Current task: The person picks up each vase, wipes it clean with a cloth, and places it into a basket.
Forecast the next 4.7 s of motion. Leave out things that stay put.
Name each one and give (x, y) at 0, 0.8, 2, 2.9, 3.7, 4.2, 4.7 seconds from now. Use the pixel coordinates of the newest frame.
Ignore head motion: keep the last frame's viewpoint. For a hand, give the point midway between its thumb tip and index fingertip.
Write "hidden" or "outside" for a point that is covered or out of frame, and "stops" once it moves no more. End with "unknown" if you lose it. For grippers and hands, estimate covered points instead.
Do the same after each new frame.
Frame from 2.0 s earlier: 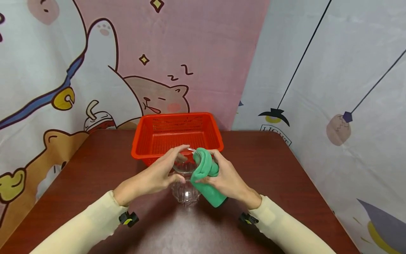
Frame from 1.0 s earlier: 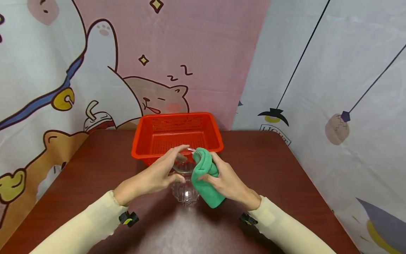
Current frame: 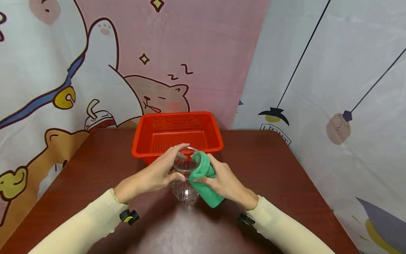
green cloth: (206, 181) (206, 186) (210, 194) (211, 197) (211, 196) (210, 193) (209, 190)
right hand: (200, 171) (200, 178) (205, 191) (206, 193) (206, 192) (205, 189) (204, 184)

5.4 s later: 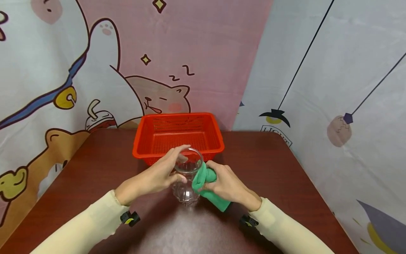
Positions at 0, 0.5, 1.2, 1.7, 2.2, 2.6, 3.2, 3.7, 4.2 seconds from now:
green cloth: (209, 188) (209, 180) (209, 176) (207, 178) (207, 182) (208, 188) (210, 192) (213, 197) (214, 198)
right hand: (203, 181) (203, 172) (205, 169) (202, 168) (200, 173) (201, 181) (204, 188) (207, 192) (207, 191)

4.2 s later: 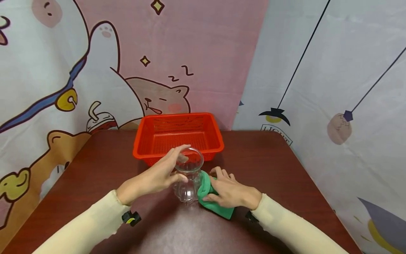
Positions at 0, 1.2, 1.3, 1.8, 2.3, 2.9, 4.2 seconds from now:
green cloth: (214, 197) (210, 192) (209, 191) (204, 181) (205, 173) (203, 179) (212, 193)
right hand: (207, 190) (202, 183) (201, 181) (200, 172) (204, 165) (199, 173) (207, 193)

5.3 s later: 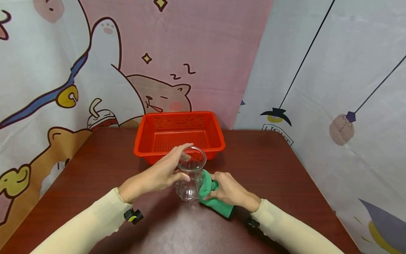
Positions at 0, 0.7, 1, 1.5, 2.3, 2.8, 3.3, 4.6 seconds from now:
green cloth: (214, 195) (212, 190) (211, 186) (213, 175) (221, 170) (228, 161) (239, 147) (236, 142)
right hand: (208, 196) (204, 185) (203, 180) (207, 169) (217, 165) (225, 153) (239, 139) (243, 135)

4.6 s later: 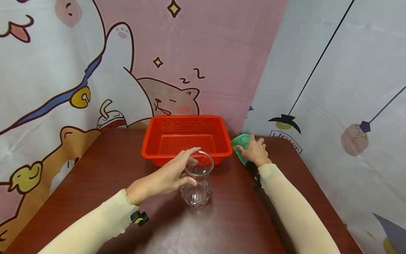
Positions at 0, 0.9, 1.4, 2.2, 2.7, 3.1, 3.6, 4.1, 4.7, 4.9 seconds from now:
clear glass vase: (197, 179) (198, 179) (199, 179) (198, 178) (198, 178) (197, 178) (197, 179) (199, 178) (199, 156) (199, 145)
left hand: (203, 166) (203, 166) (204, 166) (204, 166) (202, 165) (201, 174) (203, 179) (205, 177) (205, 155) (204, 144)
right hand: (250, 140) (246, 147) (245, 141) (225, 138) stops

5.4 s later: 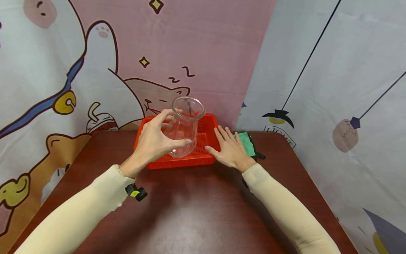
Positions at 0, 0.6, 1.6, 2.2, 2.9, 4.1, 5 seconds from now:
clear glass vase: (184, 128) (183, 120) (183, 129) (181, 132) (180, 134) stops
left hand: (190, 127) (189, 119) (188, 128) (185, 129) (185, 127) (186, 129) (181, 139)

